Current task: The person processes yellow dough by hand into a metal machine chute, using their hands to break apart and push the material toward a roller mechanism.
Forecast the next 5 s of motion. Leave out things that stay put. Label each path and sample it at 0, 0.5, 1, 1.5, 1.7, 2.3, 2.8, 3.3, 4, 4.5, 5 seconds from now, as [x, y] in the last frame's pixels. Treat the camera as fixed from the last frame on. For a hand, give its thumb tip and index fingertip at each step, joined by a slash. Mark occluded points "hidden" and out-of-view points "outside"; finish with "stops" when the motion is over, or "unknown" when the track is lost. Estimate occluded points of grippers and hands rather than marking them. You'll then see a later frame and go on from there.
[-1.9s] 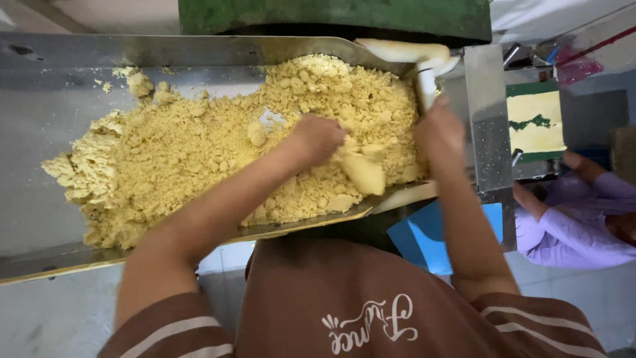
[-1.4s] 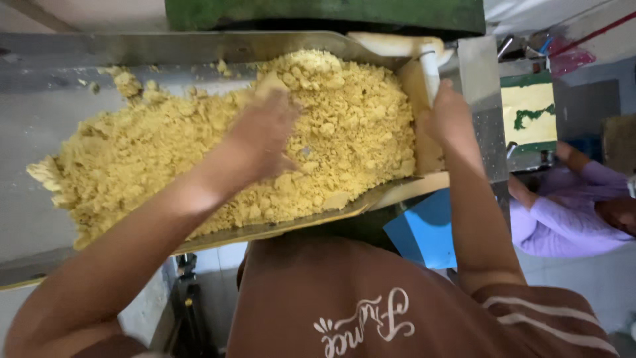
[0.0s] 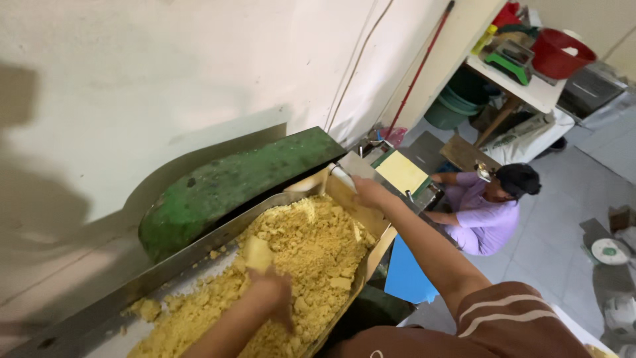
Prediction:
crumbly yellow dough: [273, 283] [282, 267] [248, 305] [252, 307] [254, 308] [262, 303] [269, 299] [264, 312] [284, 251] [291, 305] [299, 269]
flat dough pusher with white handle: [353, 197] [344, 199] [349, 204] [358, 197] [355, 203] [360, 199] [348, 206] [355, 202] [397, 187] [353, 209] [354, 208]
smooth yellow dough lump: [258, 254] [260, 254] [260, 255] [260, 255] [260, 255] [260, 255] [277, 243] [310, 223] [337, 215] stops
left hand: [298, 335]/[287, 279] [339, 293]/[319, 253] [319, 250]/[316, 253] [333, 250]/[331, 236] [319, 271]/[320, 266] outside [274, 310]/[250, 295] [298, 290]/[288, 278] [218, 282]/[228, 245] outside/[209, 348] [315, 301]/[279, 258]
right hand: [353, 198]/[351, 178] [351, 205]/[344, 186] [348, 211]/[352, 193] [360, 200]/[360, 178] [352, 203]/[356, 185] [357, 197]/[361, 184] [350, 211]/[346, 196] [356, 203]/[353, 188] [394, 189]/[402, 177] [359, 216]/[352, 201] [354, 212]/[354, 197]

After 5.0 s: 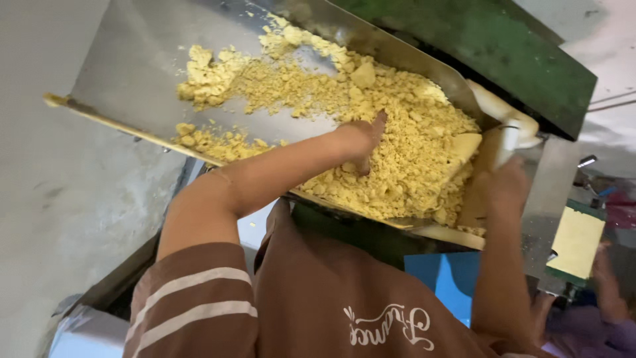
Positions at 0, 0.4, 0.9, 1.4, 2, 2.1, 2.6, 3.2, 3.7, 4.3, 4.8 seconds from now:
crumbly yellow dough: [383, 139] [380, 137] [374, 133] [397, 150] [399, 156] [407, 154] [399, 143] [392, 145] [392, 141] [391, 153] [401, 153]
flat dough pusher with white handle: [494, 174] [507, 180] [507, 177] [513, 178] [517, 179] [527, 177] [486, 176] [507, 180] [535, 183] [495, 166] [507, 175]
left hand: [360, 173]/[383, 112] [372, 165]/[421, 135] [267, 28]/[233, 5] [399, 89]/[391, 57] [432, 150]/[426, 144] [396, 155]/[387, 152] [360, 199]/[413, 154] [407, 175]/[431, 155] [428, 168]/[415, 172] [419, 137]/[424, 83] [429, 150]/[462, 144]
right hand: [487, 177]/[510, 167] [506, 178]/[526, 171] [500, 186]/[519, 174] [512, 178]/[532, 177] [518, 174]/[537, 172] [529, 174]/[550, 177] [477, 183]/[506, 169] [507, 180]/[523, 173] [539, 179]/[562, 171] [495, 181]/[518, 165] [495, 187]/[523, 176]

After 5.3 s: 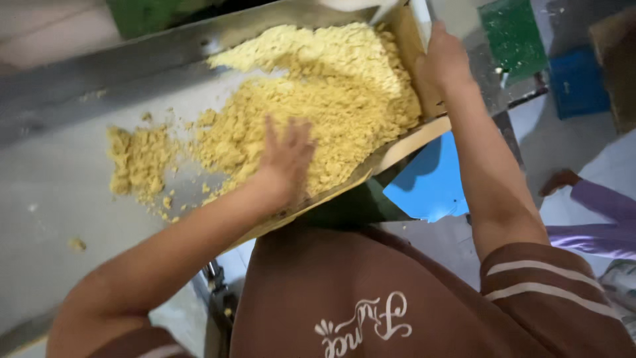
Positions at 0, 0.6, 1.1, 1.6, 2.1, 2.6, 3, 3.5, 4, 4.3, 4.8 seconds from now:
crumbly yellow dough: [303, 114] [299, 112] [298, 117] [301, 119] [298, 120] [290, 121] [283, 124] [295, 122] stops
flat dough pusher with white handle: [419, 58] [408, 50] [420, 49] [430, 45] [410, 43] [420, 50] [411, 38] [407, 44] [426, 54] [408, 46] [423, 56]
left hand: [305, 189]/[316, 142] [345, 147]/[330, 94] [328, 106]/[325, 104] [311, 141]/[340, 130] [337, 158]/[323, 93] [350, 144]/[335, 93] [354, 130]/[345, 123] [272, 214]/[282, 139] [348, 137]/[332, 87] [362, 114]/[341, 96] [332, 146]/[346, 125]
right hand: [425, 54]/[438, 19] [412, 59]/[424, 28] [425, 53]/[424, 29] [433, 48]/[450, 15] [420, 60]/[425, 27] [425, 52]/[427, 43] [425, 62]/[420, 38] [416, 60]/[422, 28] [430, 52]/[437, 32] [415, 69]/[422, 34] [423, 51]/[443, 10]

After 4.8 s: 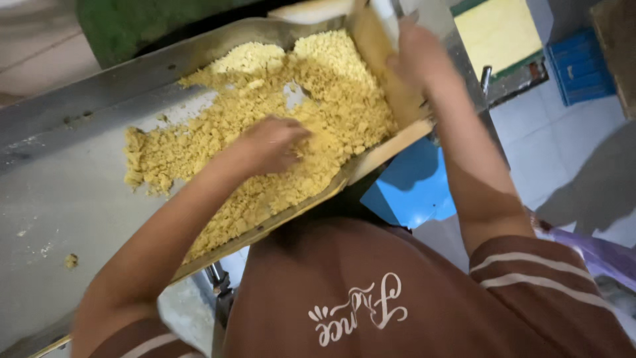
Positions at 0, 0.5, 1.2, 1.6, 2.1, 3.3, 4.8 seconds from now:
crumbly yellow dough: [278, 129] [280, 141] [277, 143] [276, 142] [296, 132] [305, 115] [319, 121]
flat dough pusher with white handle: [393, 62] [358, 73] [382, 66] [393, 64] [379, 64] [392, 66] [383, 68]
left hand: [299, 160]/[314, 137] [262, 71]/[256, 78] [180, 219]/[157, 142] [84, 317]/[17, 249] [239, 228]/[238, 167] [216, 91]/[169, 79] [152, 279]/[144, 202]
right hand: [391, 57]/[408, 14] [369, 80]/[362, 75] [379, 72]/[392, 40] [390, 65]/[406, 47] [374, 69]/[387, 58] [397, 62]/[400, 43] [383, 67]/[388, 47]

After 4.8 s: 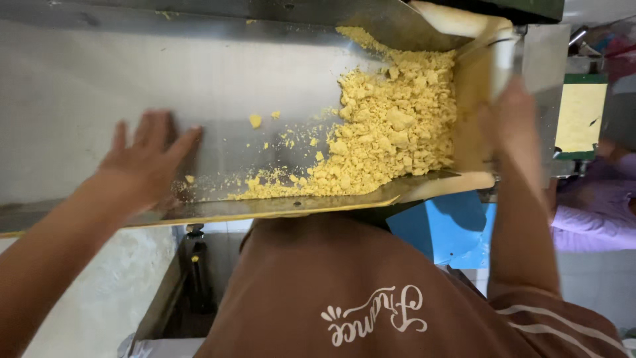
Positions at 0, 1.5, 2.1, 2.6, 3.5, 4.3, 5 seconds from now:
crumbly yellow dough: [393, 124] [408, 121] [418, 120] [412, 122] [428, 120] [422, 116] [422, 116]
flat dough pusher with white handle: [484, 104] [476, 104] [507, 102] [474, 100] [509, 105] [495, 104] [490, 106]
left hand: [172, 202]/[198, 125] [373, 119]/[386, 57] [406, 110]/[422, 76] [257, 200]/[279, 134] [397, 149]/[432, 108] [328, 130]/[343, 86] [349, 144]/[354, 67]
right hand: [486, 104]/[501, 87] [478, 104]/[489, 94] [510, 102]/[532, 82] [460, 114]/[490, 97] [510, 101]/[534, 87] [493, 103]/[517, 92] [491, 105]/[518, 97]

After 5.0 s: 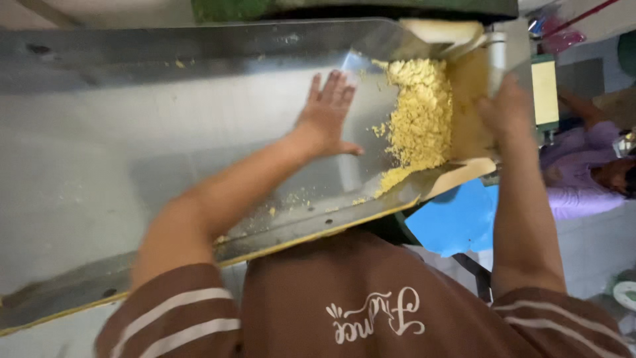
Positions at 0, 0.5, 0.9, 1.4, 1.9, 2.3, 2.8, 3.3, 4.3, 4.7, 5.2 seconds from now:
crumbly yellow dough: [419, 117] [432, 120] [420, 123] [424, 130] [437, 113] [432, 125] [432, 125] [432, 125] [432, 125] [432, 125] hidden
flat dough pusher with white handle: [477, 99] [468, 103] [474, 100] [473, 114] [475, 98] [462, 112] [499, 98] [459, 102] [485, 99] [459, 107] [437, 109]
left hand: [364, 156]/[355, 85] [433, 145]/[450, 87] [325, 200]/[356, 132] [405, 183]/[409, 127] [445, 146]/[454, 94] [310, 186]/[296, 156] [254, 169]/[234, 137] [261, 162]/[240, 136] stops
right hand: [478, 98]/[500, 87] [469, 106]/[492, 88] [479, 97]/[494, 80] [447, 91]/[456, 95] [473, 102]/[486, 91] [456, 108]/[474, 97] [500, 95]/[521, 78] [456, 104]/[471, 93] [489, 98]/[504, 76] [457, 105]/[471, 93] [437, 106]/[453, 92]

